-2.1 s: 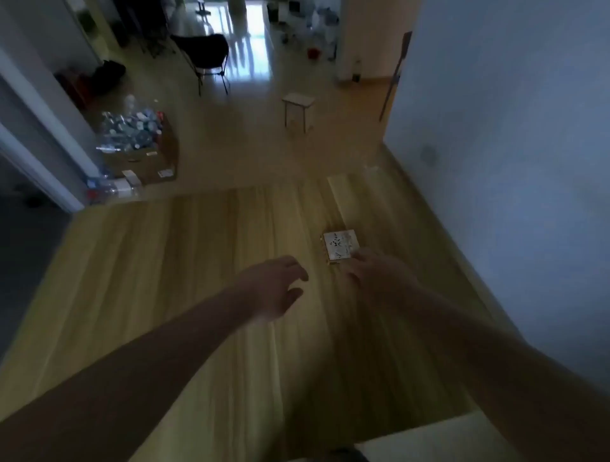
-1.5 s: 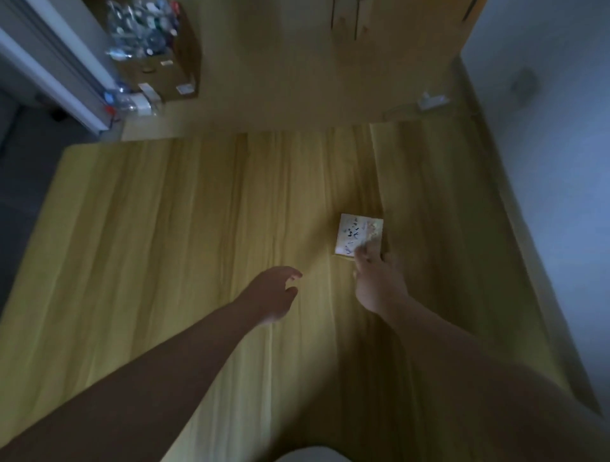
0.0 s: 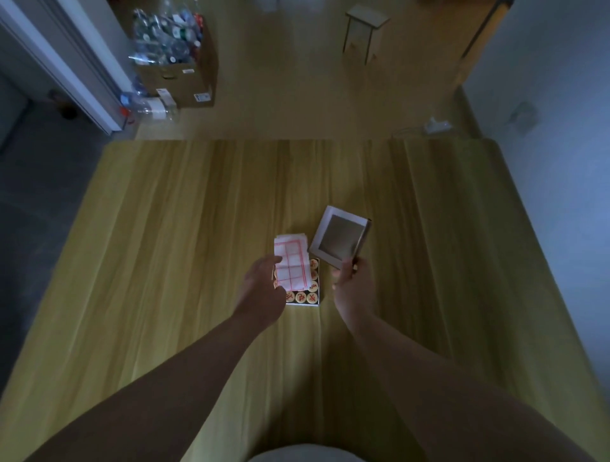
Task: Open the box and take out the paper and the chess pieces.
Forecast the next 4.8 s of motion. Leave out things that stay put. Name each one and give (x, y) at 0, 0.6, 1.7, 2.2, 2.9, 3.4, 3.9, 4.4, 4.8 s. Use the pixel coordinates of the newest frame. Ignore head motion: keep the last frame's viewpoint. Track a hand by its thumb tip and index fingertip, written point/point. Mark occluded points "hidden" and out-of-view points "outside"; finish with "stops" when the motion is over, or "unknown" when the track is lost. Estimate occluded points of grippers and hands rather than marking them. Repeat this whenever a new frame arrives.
box lid with printed top: (339, 237) (215, 215) (187, 204) stops
white box base: (298, 283) (288, 281) (294, 281) (297, 281) (348, 292) (328, 283) (313, 288) stops
folded paper with red grid: (293, 261) (287, 250) (263, 262) (176, 257) (171, 268) stops
left hand: (278, 288)/(278, 257) (200, 234)/(191, 230) (254, 272)/(251, 272) (184, 274)/(169, 263) (340, 273)/(330, 270) (319, 257)/(333, 277) (292, 270)/(319, 281) stops
right hand: (346, 255)/(342, 264) (276, 248)/(272, 257) (300, 277)/(290, 270) (313, 291)/(317, 286) (366, 301)/(364, 301) (327, 296)/(328, 293) (294, 293)/(307, 277) (291, 303)/(304, 278) (296, 303)/(311, 277)

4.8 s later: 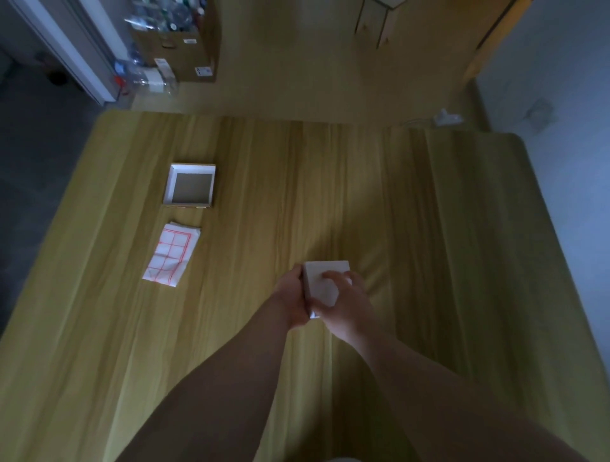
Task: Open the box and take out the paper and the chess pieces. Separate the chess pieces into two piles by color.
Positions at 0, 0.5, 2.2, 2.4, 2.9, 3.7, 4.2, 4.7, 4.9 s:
white box base: (327, 287) (332, 287) (173, 343) (174, 343) (167, 346) stops
left hand: (301, 266)/(330, 275) (297, 274)/(316, 278) (122, 364)/(114, 337) (144, 366)/(153, 336) (267, 354)/(277, 338) (279, 363)/(303, 316) (272, 362)/(293, 317) (276, 349)/(293, 312) (286, 339)/(305, 311)
right hand: (310, 299)/(325, 271) (317, 300)/(330, 272) (207, 378)/(208, 349) (253, 390)/(253, 380) (341, 371)/(343, 353) (359, 372)/(357, 332) (342, 360)/(329, 326) (335, 358)/(320, 328) (339, 358)/(322, 336)

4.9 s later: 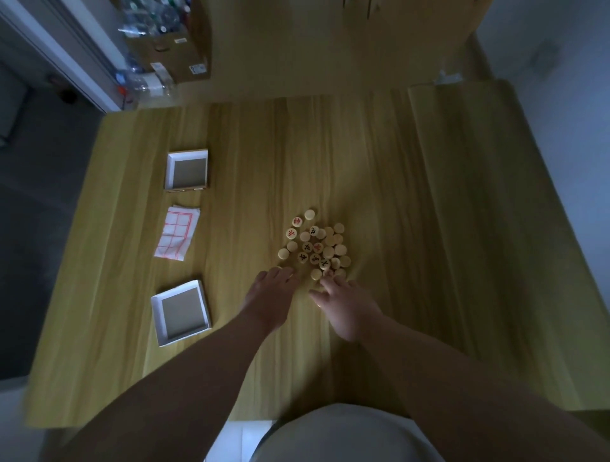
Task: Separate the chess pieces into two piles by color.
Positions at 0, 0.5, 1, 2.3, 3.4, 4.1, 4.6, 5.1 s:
round wooden chess piece, black character: hidden hidden hidden hidden hidden (348, 264) (336, 274) (336, 274)
left hand: (283, 295)/(298, 270) (283, 297)/(299, 288) (296, 288)/(310, 273) (292, 254)/(281, 242) (287, 260)/(294, 253) (284, 264)/(287, 253) (300, 296)/(319, 264) (286, 317)/(301, 291)
right hand: (332, 308)/(316, 290) (342, 293)/(337, 288) (344, 272)/(349, 262) (350, 274)/(350, 265) (348, 283)/(338, 263) (353, 271)/(356, 261) (352, 290)/(348, 269) (367, 288)/(363, 270)

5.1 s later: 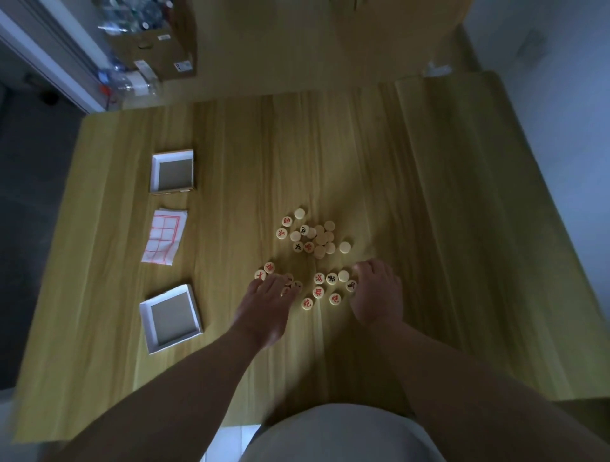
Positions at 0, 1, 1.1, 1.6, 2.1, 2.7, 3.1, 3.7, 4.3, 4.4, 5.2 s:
left hand: (278, 318)/(293, 291) (312, 269)/(321, 249) (312, 266)/(325, 250) (295, 282)/(305, 272) (294, 268)/(302, 247) (271, 272)/(267, 267) (301, 240)/(296, 229) (296, 239)/(292, 233) (300, 237)/(297, 231) (306, 234)/(304, 231) (298, 252)/(302, 246)
right hand: (358, 286)/(355, 267) (346, 280)/(349, 270) (354, 268)/(355, 255) (347, 259)/(343, 255) (347, 261)/(348, 246) (336, 269)/(330, 257) (343, 265)/(342, 258) (336, 253)/(338, 246) (320, 263)/(326, 259) (321, 262)/(325, 260) (321, 247)/(322, 241)

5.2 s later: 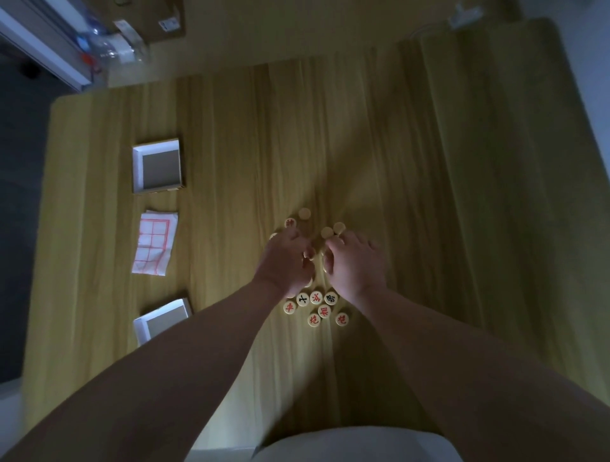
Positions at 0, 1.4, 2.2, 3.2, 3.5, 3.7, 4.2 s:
round wooden chess piece, black character: hidden hidden hidden (347, 275) (347, 275) (356, 259) (322, 190)
left hand: (305, 262)/(308, 255) (323, 228)/(318, 225) (340, 224)/(337, 223) (259, 308)/(261, 294) (292, 316)/(297, 289) (311, 309)/(317, 278) (284, 290)/(280, 266)
right hand: (331, 257)/(332, 249) (343, 238)/(350, 236) (390, 260)/(381, 254) (371, 315)/(368, 281) (359, 313)/(343, 280) (374, 300)/(353, 262) (333, 232)/(319, 193)

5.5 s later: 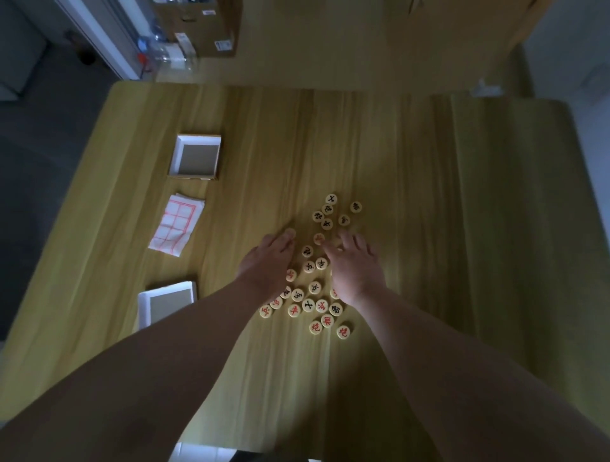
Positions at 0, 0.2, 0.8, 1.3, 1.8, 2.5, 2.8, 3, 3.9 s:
round wooden chess piece, black character: (335, 309) (335, 309) (335, 309) (335, 309) (335, 309) (335, 309) (335, 309) (335, 309) (351, 296)
left hand: (277, 269)/(294, 234) (262, 286)/(278, 250) (231, 345)/(258, 306) (253, 326)/(271, 285) (260, 314)/(287, 273) (260, 292)/(288, 258) (238, 321)/(268, 291) (254, 299)/(279, 278) (305, 280)/(305, 266)
right hand: (341, 270)/(324, 235) (332, 269)/(321, 235) (287, 288)/(254, 270) (312, 327)/(302, 294) (303, 326)/(293, 294) (301, 303)/(295, 270) (314, 262)/(299, 229) (337, 269)/(326, 238) (360, 292)/(370, 277)

